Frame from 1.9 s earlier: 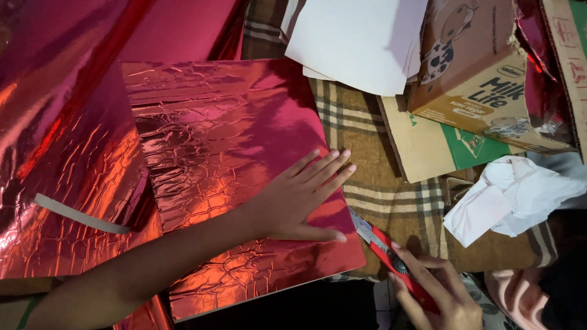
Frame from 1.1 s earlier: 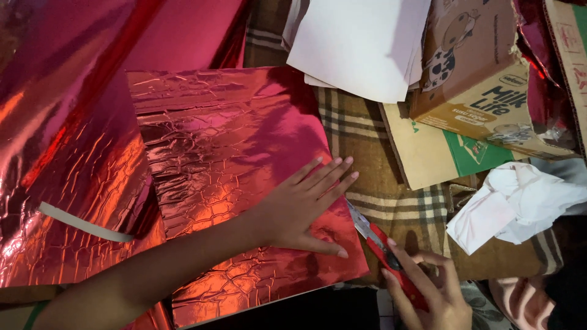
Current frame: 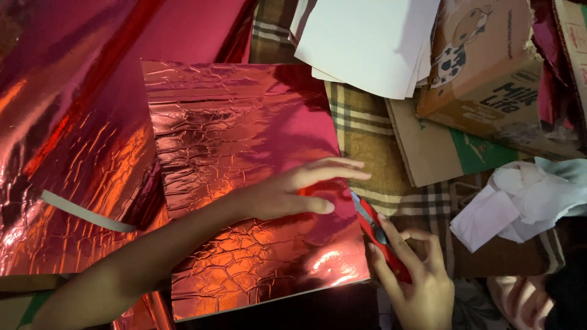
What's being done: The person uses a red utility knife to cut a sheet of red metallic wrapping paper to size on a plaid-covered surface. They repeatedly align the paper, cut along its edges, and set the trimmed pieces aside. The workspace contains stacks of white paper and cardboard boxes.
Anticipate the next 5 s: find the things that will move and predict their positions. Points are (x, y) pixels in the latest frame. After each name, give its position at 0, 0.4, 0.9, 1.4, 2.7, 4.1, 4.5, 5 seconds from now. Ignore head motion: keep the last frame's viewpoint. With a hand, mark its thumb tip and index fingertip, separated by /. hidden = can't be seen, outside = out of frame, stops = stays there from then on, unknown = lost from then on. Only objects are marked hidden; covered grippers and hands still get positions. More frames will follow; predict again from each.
red utility knife: (379, 235) (385, 250) (387, 254) (382, 236) (405, 229) (387, 251) (400, 224) (405, 240)
folded red metallic paper sheet: (254, 183) (261, 195) (263, 205) (261, 203) (259, 205) (264, 225) stops
left hand: (336, 209)/(367, 176) (338, 223)/(351, 166) (345, 237)/(359, 161) (343, 247)/(357, 160) (342, 216)/(353, 160) (346, 220)/(350, 157) (345, 227)/(349, 156) (342, 218)/(348, 154)
right hand: (375, 252)/(386, 221) (384, 261)/(392, 237) (390, 271)/(393, 262) (379, 252)/(388, 222) (415, 251)/(421, 225) (385, 268)/(397, 239) (406, 252)/(420, 225) (421, 272)/(431, 240)

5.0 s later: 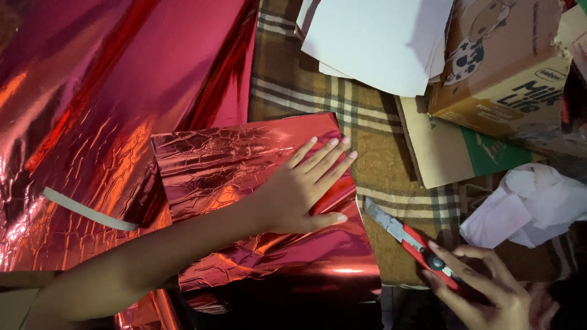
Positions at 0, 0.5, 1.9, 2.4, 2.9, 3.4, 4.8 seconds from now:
red utility knife: (412, 243) (402, 228) (418, 210) (393, 217) (385, 207) (403, 198) (383, 212)
folded red metallic paper sheet: (266, 225) (264, 222) (263, 220) (264, 218) (264, 219) (264, 218) (271, 236)
left hand: (348, 221)/(354, 154) (345, 210)/(355, 155) (339, 201)/(355, 155) (343, 206)/(352, 152) (344, 208)/(351, 151) (346, 215)/(350, 151) (348, 207)/(348, 143)
right hand: (427, 276)/(439, 245) (420, 263)/(428, 233) (443, 231)/(433, 204) (403, 241)/(400, 207) (389, 229)/(384, 196) (414, 228)/(416, 201) (385, 235)/(386, 207)

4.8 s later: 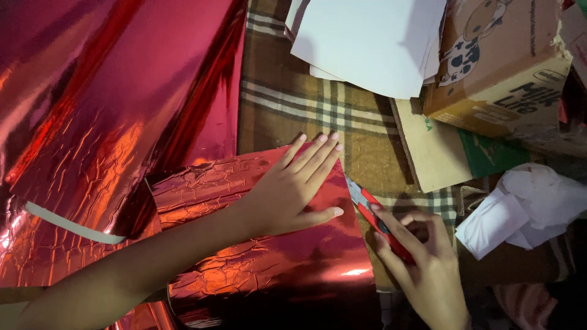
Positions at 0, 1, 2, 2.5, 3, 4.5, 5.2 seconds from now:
red utility knife: (379, 218) (390, 177) (392, 197) stops
folded red metallic paper sheet: (264, 246) (265, 244) (267, 241) (306, 215) (465, 105) (320, 279) (317, 256)
white-backed red metallic paper piece: hidden hidden hidden (186, 198) hidden (150, 76) (150, 76)
left hand: (343, 214)/(342, 147) (345, 223)/(339, 145) (301, 171)/(309, 129) (228, 129)/(227, 89) unknown
right hand: (382, 242)/(381, 212) (383, 215)/(386, 186) (334, 241)/(358, 197) (400, 220)/(403, 223) (562, 234)/(548, 238) (390, 266)/(379, 245) (385, 250)/(394, 203)

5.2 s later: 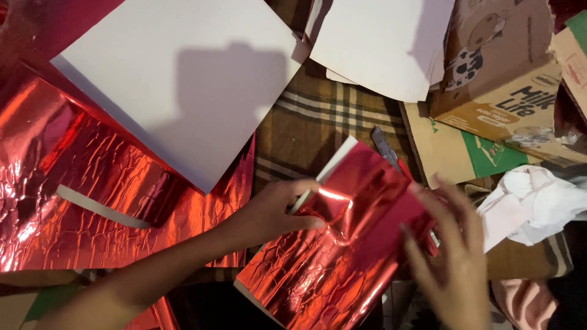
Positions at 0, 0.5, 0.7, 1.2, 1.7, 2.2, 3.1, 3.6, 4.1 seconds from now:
folded red metallic paper sheet: (335, 240) (326, 228) (327, 231) (326, 219) (325, 215) (323, 212) (308, 231) (304, 210) (304, 213)
left hand: (327, 223)/(333, 206) (293, 205)/(288, 166) (286, 202)/(283, 173) (280, 198)/(279, 188) (278, 194)/(271, 176) (267, 197)/(259, 178) (333, 201)/(352, 175) (364, 184)/(355, 142) (356, 144)/(338, 102)
right hand: (398, 235)/(407, 190) (335, 258)/(335, 213) (337, 257)/(332, 210) (336, 246)/(330, 196) (335, 237)/(332, 197) (365, 239)/(360, 213) (355, 236)/(353, 173) (353, 233)/(384, 220) (352, 242)/(380, 243)

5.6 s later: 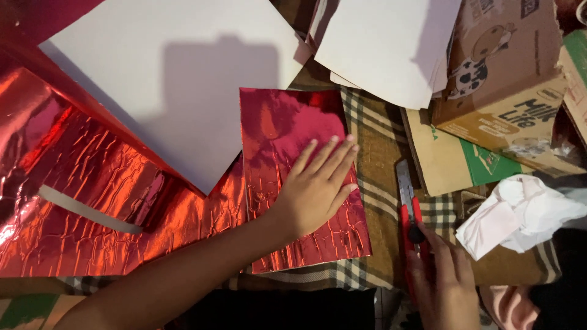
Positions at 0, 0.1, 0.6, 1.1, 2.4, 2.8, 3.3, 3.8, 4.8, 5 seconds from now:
red utility knife: (413, 227) (409, 233) (439, 286) (411, 317) (419, 304) (406, 280) (437, 284) (420, 271) (414, 270) (398, 265)
folded red metallic paper sheet: (303, 179) (302, 182) (302, 185) (305, 183) (310, 182) (313, 180) stops
left hand: (358, 188)/(356, 148) (362, 197)/(366, 156) (371, 233)/(364, 156) (375, 231)/(368, 158) (374, 249)/(374, 163) (371, 248)/(379, 172) (365, 262)/(380, 175) (363, 246)/(381, 182) (364, 245)/(382, 183) (366, 236)/(378, 178)
right hand: (415, 258)/(423, 227) (410, 268)/(418, 235) outside/(428, 274) outside outside/(390, 299) (385, 302)/(375, 273) (429, 311)/(424, 280) (416, 308)/(406, 269) (410, 304)/(398, 267) (382, 287)/(381, 257)

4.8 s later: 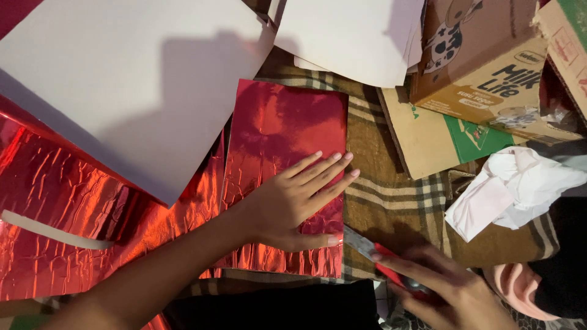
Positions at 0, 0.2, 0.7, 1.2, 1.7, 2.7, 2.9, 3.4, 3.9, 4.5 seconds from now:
red utility knife: (390, 265) (373, 261) (397, 245) (383, 254) (371, 232) (404, 208) (389, 221) (383, 221) (384, 214) (390, 221)
folded red metallic paper sheet: (285, 179) (285, 177) (283, 178) (284, 177) (284, 179) (282, 194) (280, 193) (277, 193) (277, 193) (272, 198)
left hand: (339, 242)/(356, 173) (342, 230)/(352, 168) (340, 250)/(349, 167) (338, 231)/(351, 167) (339, 221)/(342, 172) (351, 200)/(351, 128) (347, 196)/(350, 129) (338, 184)/(352, 132) (342, 183)/(352, 130) (332, 176)/(342, 133)
right hand: (399, 293)/(382, 257) (368, 279)/(364, 249) (395, 267)/(404, 240) (385, 277)/(381, 248) (366, 252)/(365, 222) (391, 230)/(398, 206) (389, 249)/(395, 223) (386, 246)/(383, 222) (386, 237)/(381, 209) (401, 239)/(386, 226)

